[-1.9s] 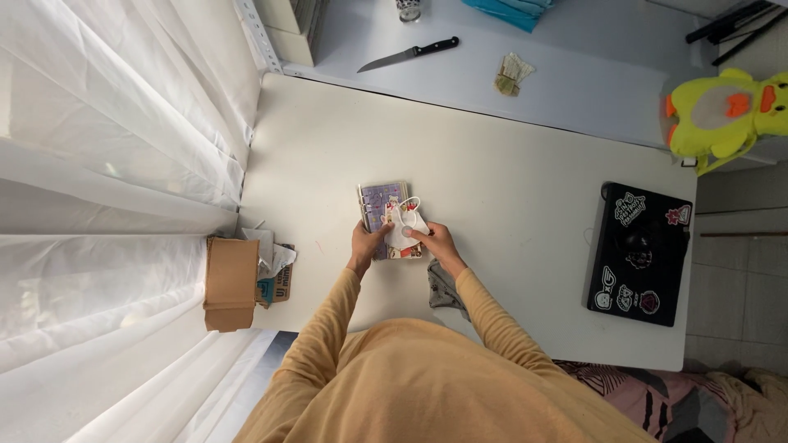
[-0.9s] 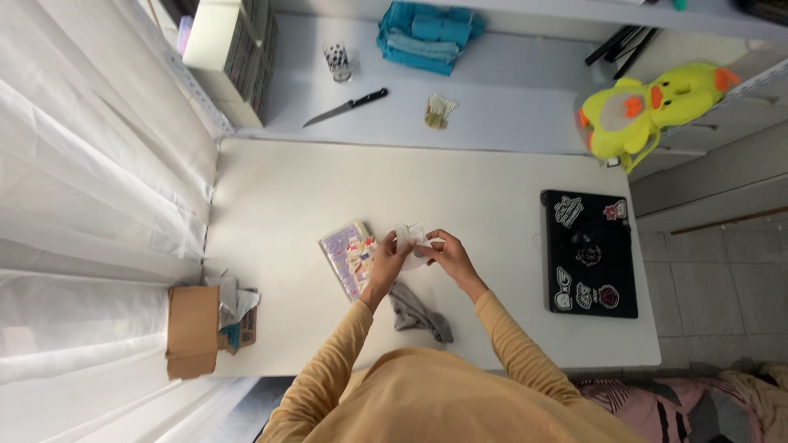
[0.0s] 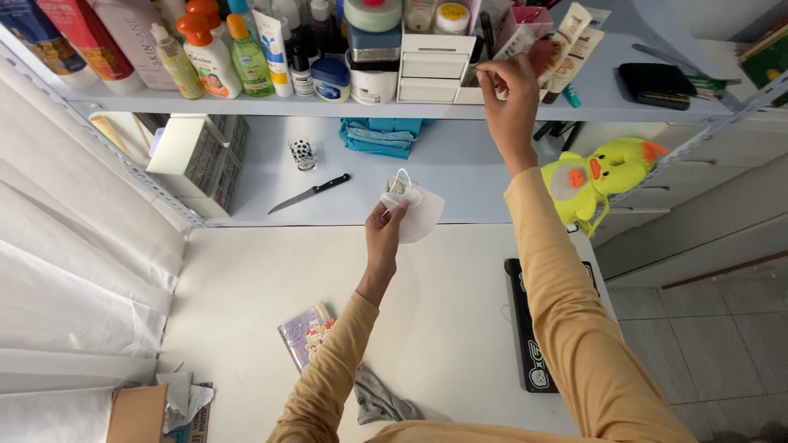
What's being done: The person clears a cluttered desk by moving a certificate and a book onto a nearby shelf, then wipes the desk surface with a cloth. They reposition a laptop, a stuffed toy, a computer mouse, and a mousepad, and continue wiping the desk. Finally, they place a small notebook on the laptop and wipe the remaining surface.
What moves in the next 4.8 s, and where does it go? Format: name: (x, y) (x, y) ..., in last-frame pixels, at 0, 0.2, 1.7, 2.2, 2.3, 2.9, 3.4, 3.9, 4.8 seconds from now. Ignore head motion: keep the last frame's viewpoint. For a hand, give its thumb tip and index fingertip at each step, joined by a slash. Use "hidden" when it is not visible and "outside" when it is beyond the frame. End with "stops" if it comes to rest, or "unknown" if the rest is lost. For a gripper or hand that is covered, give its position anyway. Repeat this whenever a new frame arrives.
purple notebook with small colorful notebook stack: (309, 336) (309, 336) (309, 336) (278, 347) (280, 346) (299, 333) (473, 372) (504, 361) (484, 346)
gray cloth: (382, 400) (382, 400) (382, 400) (382, 400) (382, 400) (382, 400) (382, 400) (382, 400) (419, 360)
left hand: (404, 203)/(406, 195) (403, 200)/(406, 195) (296, 276)/(297, 263) (249, 379)/(214, 378) (254, 369)/(220, 371) (270, 342)/(243, 336) (419, 393)/(416, 365) (322, 354)/(322, 345) (275, 376)/(268, 358)
right hand: (484, 72)/(478, 72) (481, 79)/(471, 80) (437, 127)/(453, 113) (268, 417)/(278, 383) (261, 389)/(272, 359) (270, 376)/(294, 345) (454, 385)/(463, 382) (482, 378)/(486, 420) (418, 360)/(417, 342)

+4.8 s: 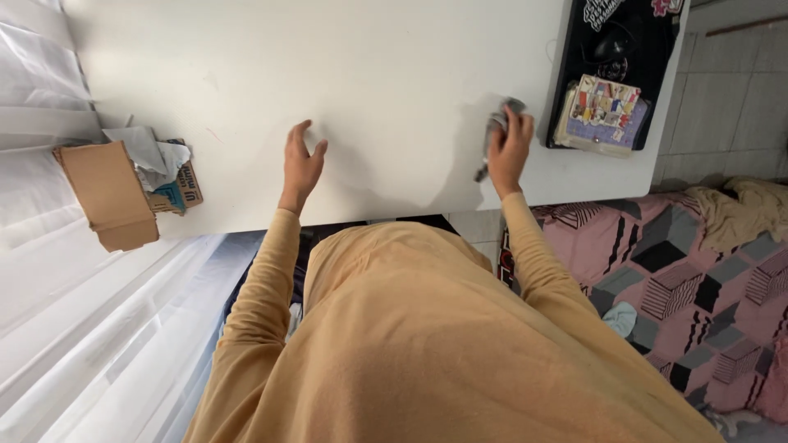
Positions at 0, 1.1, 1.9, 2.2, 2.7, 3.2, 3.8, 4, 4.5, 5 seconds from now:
gray cloth: (501, 127) (350, 78) (204, 67) (389, 18) outside outside outside outside outside outside
left hand: (325, 142)/(310, 120) (273, 136)/(214, 108) (290, 148)/(218, 108) (289, 146)/(217, 107) (292, 143)/(225, 103) (296, 141)/(229, 100) (290, 139)/(225, 100) (290, 143)/(227, 104) (294, 150)/(230, 106) (289, 143)/(224, 102)
right hand: (499, 127)/(504, 105) (355, 110)/(340, 78) (239, 101)/(209, 70) (399, 46)/(411, 12) outside (301, 36)/outside outside outside (113, 15)/outside outside

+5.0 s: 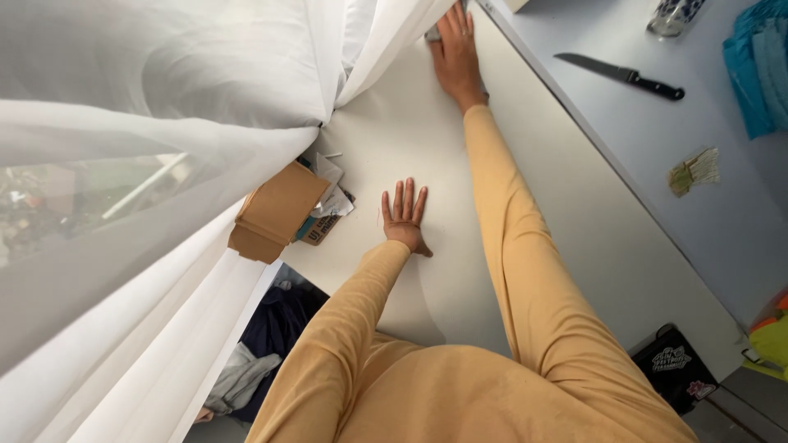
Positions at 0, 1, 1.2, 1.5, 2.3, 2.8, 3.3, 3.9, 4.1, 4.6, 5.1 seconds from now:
gray cloth: (445, 27) (499, 137) (396, 169) (394, 237) (367, 328) (367, 328) (367, 328) (367, 328) (367, 328) (482, 218) (260, 283)
folded cardboard with paper scraps: (288, 208) (288, 208) (288, 208) (288, 208) (293, 196) (314, 227) (336, 238) (327, 246) (326, 240) (263, 252) (207, 252)
left hand: (431, 257)/(424, 190) (440, 258)/(428, 192) (439, 256)/(424, 204) (383, 243)/(395, 231) (293, 221)/(243, 168) (307, 243)/(270, 212) (344, 256)/(301, 217) (350, 257)/(330, 236) (341, 240)/(329, 237) (260, 262)/(260, 243) (204, 262)/(204, 243)
right hand: (435, 37)/(427, 11) (481, 130)/(487, 99) (382, 165)/(361, 146) (422, 187)/(405, 172) (335, 190)/(332, 183) (333, 239)/(327, 227) (367, 248)/(368, 228) (338, 258)/(340, 222) (344, 259)/(345, 227) (469, 206)/(505, 195) (244, 280)/(239, 257)

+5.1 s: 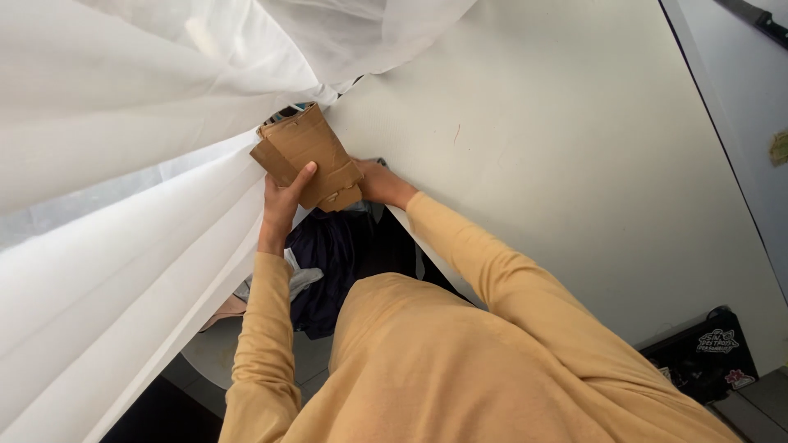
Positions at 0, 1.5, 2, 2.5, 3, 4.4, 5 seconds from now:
gray cloth: (373, 169) (571, 56) (414, 146) (489, 112) (528, 106) (479, 124) (641, 298)
folded cardboard with paper scraps: (308, 156) (338, 181) (356, 170) (386, 170) (403, 163) (442, 146) (558, 179)
left hand: (311, 164)/(300, 151) (357, 180)/(335, 169) (367, 168)/(345, 157) (385, 172)/(374, 155) (398, 167)/(381, 148) (430, 149)/(412, 127) (536, 175)/(524, 156)
right hand: (342, 185)/(330, 164) (560, 56)/(571, 22) (425, 147)/(410, 121) (496, 125)/(485, 96) (559, 86)/(561, 60) (432, 163)/(425, 119) (595, 274)/(631, 279)

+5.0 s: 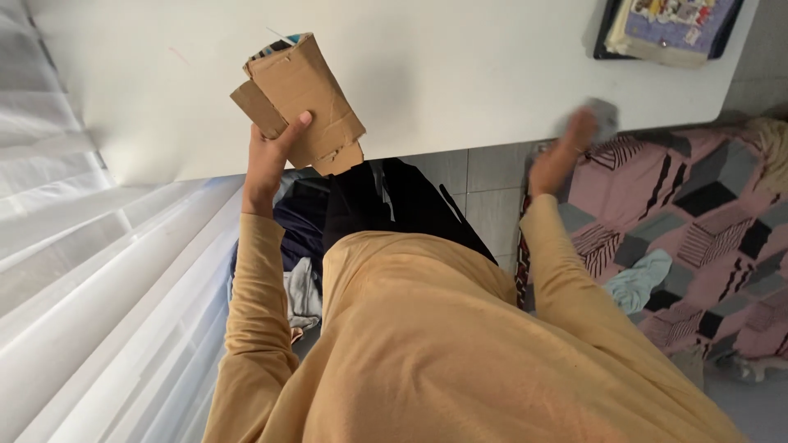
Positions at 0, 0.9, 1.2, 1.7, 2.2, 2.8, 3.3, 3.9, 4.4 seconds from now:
gray cloth: (591, 123) (301, 9) outside (566, 81) (631, 122) hidden hidden (614, 132) (614, 132)
folded cardboard with paper scraps: (299, 103) (241, 91) (243, 84) (355, 62) (359, 63) (351, 86) (515, 114) (569, 155) (511, 131)
left hand: (316, 108)/(301, 97) (244, 101)/(231, 88) (245, 91)/(233, 82) (361, 71)/(352, 59) (380, 78)/(361, 60) (368, 96)/(351, 76) (522, 128)/(514, 114) (587, 158)/(566, 142) (524, 136)/(504, 129)
right hand: (546, 131)/(581, 108) (291, 56)/(266, 45) outside (539, 93)/(548, 43) (583, 120)/(592, 105) (587, 125)/(582, 126) (572, 175)/(583, 164) (623, 167)/(629, 154) (537, 126)/(544, 110)

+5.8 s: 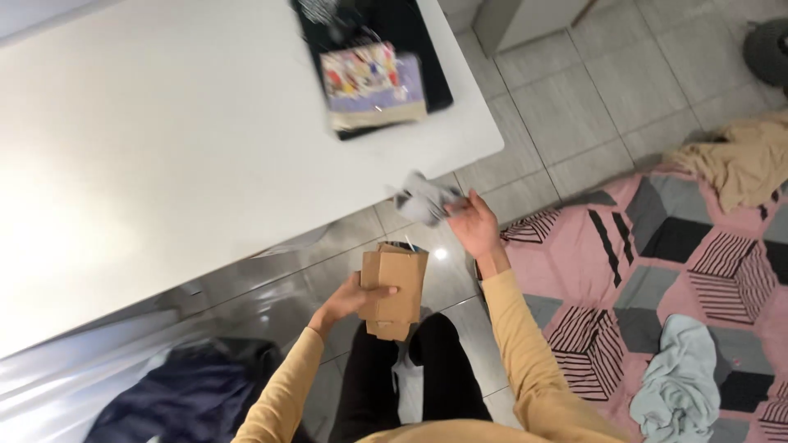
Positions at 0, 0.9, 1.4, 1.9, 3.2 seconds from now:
gray cloth: (425, 199) (285, 130) (257, 102) (126, 116) (151, 175)
folded cardboard with paper scraps: (393, 289) (122, 291) (115, 265) (72, 363) (93, 298)
left hand: (400, 296)/(391, 278) (113, 270)/(129, 280) (111, 254)/(125, 263) (53, 358)/(72, 371) (77, 290)/(105, 300)
right hand: (468, 193)/(457, 202) (289, 165)/(289, 129) (270, 147)/(269, 104) (168, 158)/(145, 131) (196, 209)/(169, 190)

